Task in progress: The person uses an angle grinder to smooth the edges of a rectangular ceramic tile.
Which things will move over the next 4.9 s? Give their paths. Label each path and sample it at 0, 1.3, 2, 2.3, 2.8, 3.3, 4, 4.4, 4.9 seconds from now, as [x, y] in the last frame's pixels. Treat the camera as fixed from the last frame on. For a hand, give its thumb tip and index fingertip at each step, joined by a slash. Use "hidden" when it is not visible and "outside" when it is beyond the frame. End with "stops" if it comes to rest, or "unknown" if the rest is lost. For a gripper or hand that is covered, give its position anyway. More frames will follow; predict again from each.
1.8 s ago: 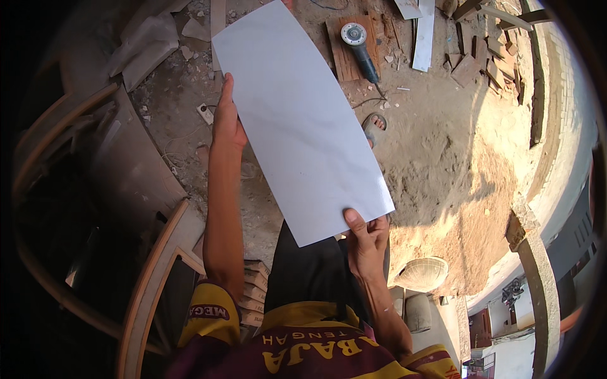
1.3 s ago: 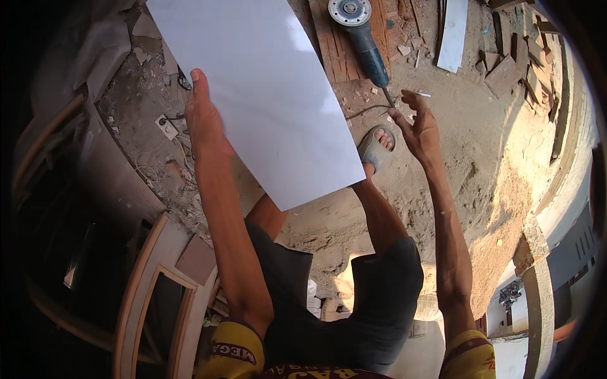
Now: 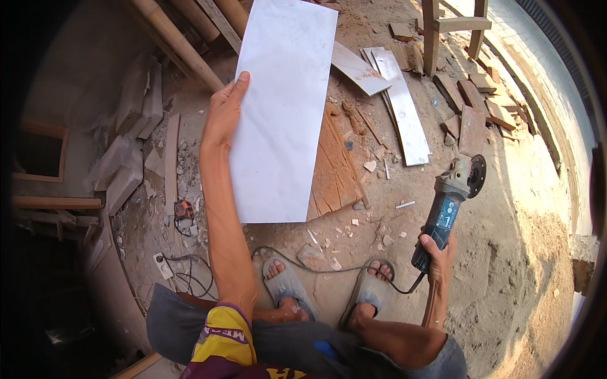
white rectangular ceramic tile: [282, 109] [271, 121] [230, 77] [268, 122] [292, 133] [317, 132] [316, 136] [323, 149] [328, 146]
blue corded angle grinder: [446, 210] [357, 283] [452, 328] [456, 375] [479, 358] [443, 314] [447, 202] [411, 150] [397, 149]
left hand: [248, 70]/[259, 79] [227, 131]/[243, 124] [216, 44]/[217, 66] [295, 90]/[268, 93] [317, 112]/[290, 109] [341, 117]/[318, 111] [308, 93]/[298, 110] [278, 135]/[286, 144] [295, 136]/[283, 141]
right hand: [423, 234]/[431, 224] [415, 230]/[415, 217] [437, 241]/[439, 228] [435, 249]/[438, 232] [443, 254]/[443, 241] [434, 260]/[439, 243] [433, 258]/[434, 249] [419, 239]/[424, 232] [391, 215]/[398, 196]

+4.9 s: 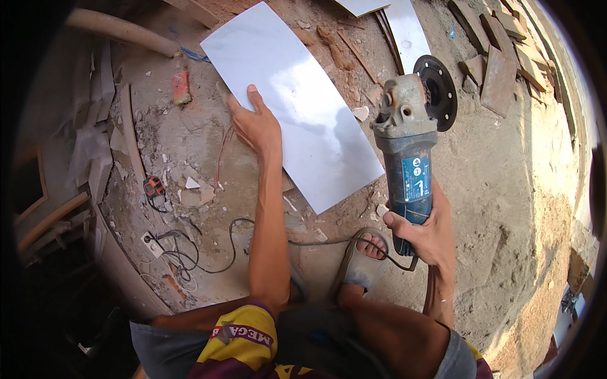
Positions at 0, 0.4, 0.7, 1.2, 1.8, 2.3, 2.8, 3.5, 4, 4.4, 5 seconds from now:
white rectangular ceramic tile: [292, 102] [297, 134] stops
blue corded angle grinder: [410, 161] [341, 133] [322, 117] [301, 103] [277, 128] [299, 81] [299, 81] [295, 76] [299, 78] [301, 81] [306, 85]
left hand: [250, 86]/[238, 94] [264, 101]/[251, 93] [269, 100]/[294, 93] [272, 98]/[317, 75] [275, 141]/[307, 120] [295, 74]/[268, 73] [295, 69]/[274, 72] [287, 66]/[271, 68] [289, 64]/[277, 65] [291, 60]/[279, 66] [295, 64]/[282, 71]
right hand: [387, 214]/[400, 176] [341, 190]/[355, 148] [323, 172]/[336, 133] [300, 179]/[297, 135] [288, 214]/[288, 149] [293, 129]/[314, 100] [297, 119]/[316, 104] [292, 114]/[311, 94] [296, 118]/[311, 95] [298, 119]/[312, 98] [303, 125]/[317, 102]

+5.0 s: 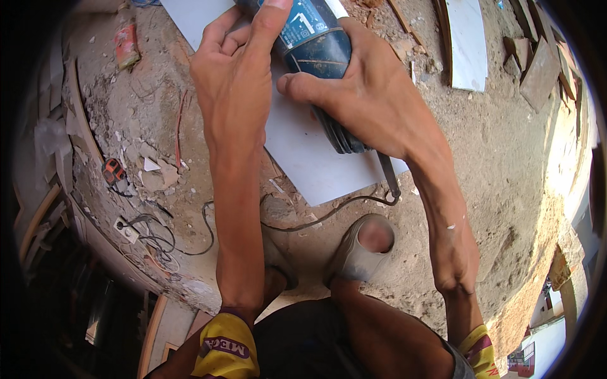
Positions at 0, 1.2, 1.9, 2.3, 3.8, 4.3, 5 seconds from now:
blue corded angle grinder: [303, 21] [324, 61] [310, 41] [290, 9] [322, 66] [335, 85] [346, 108]
left hand: outside [312, 40]/[274, 35] [301, 22]/[262, 26] outside/[243, 5] [320, 47]/[275, 43] [333, 71]/[283, 58] [345, 99]/[295, 77]
right hand: [297, 89]/[318, 50] [320, 128]/[342, 90] [310, 112]/[335, 79] [287, 74]/[318, 52] [321, 135]/[346, 101] [332, 152]/[353, 117] [343, 174]/[360, 131]

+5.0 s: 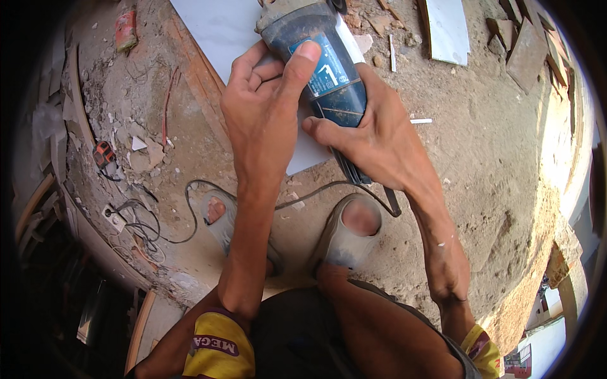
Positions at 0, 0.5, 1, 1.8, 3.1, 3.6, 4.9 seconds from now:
blue corded angle grinder: [321, 64] [331, 79] [336, 94] [346, 115] [359, 141] [364, 152] [380, 193]
left hand: [315, 46]/[275, 43] [328, 63]/[288, 54] [334, 78]/[292, 64] [348, 107]/[304, 85] [275, 87]/[224, 71] stops
right hand: [317, 127]/[338, 93] [326, 142]/[348, 105] [333, 154]/[352, 114] [344, 176]/[358, 136] [352, 201]/[365, 150] [361, 206]/[372, 166] [373, 240]/[383, 207]

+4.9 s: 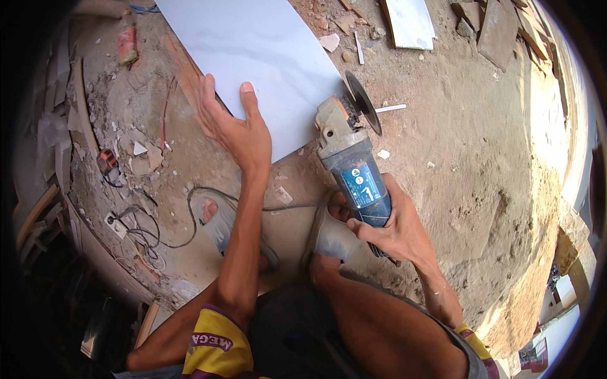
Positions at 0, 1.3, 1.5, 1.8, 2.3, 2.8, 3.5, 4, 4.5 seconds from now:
blue corded angle grinder: [356, 175] outside outside [251, 11] [265, 35] [249, 11] [268, 39] [280, 57] [289, 69]
left hand: [249, 86]/[211, 77] outside/[199, 5] outside/[201, 9] outside/[208, 14] [252, 24]/[221, 33] [236, 2]/[212, 14] [258, 29]/[225, 34] [272, 45]/[236, 46] [280, 59]/[244, 57]
right hand: [352, 221]/[362, 190] [234, 32]/[266, 23] [240, 38]/[271, 29] [248, 53]/[273, 38] [265, 77]/[290, 59] [248, 54]/[278, 41] [268, 85]/[292, 67] [280, 106]/[301, 81] [291, 118]/[312, 95]

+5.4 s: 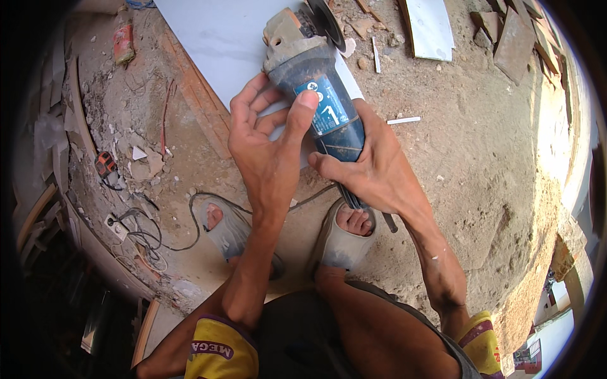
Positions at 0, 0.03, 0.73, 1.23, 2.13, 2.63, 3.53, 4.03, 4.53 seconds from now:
white rectangular ceramic tile: [251, 57] [251, 57] [251, 57] [251, 57] [251, 57] [251, 57] [251, 57] [251, 57] [258, 34]
blue corded angle grinder: [320, 99] [320, 100] [329, 116] [334, 124] [342, 140] [347, 151] [356, 171] [360, 181] [413, 184]
left hand: [314, 95]/[266, 78] [314, 96]/[265, 79] [320, 105]/[271, 88] [321, 105]/[268, 87] [288, 94]/[264, 90] [286, 94]/[260, 90] [278, 89]/[260, 90] [277, 89]/[259, 89] [163, 1]/[139, 22]
right hand: [319, 161]/[338, 125] [319, 162]/[338, 125] [326, 176]/[345, 138] [330, 184]/[345, 142] [341, 200]/[353, 160] [347, 209]/[359, 175] [356, 223]/[368, 187] [360, 231]/[369, 194] [385, 243]/[398, 202]

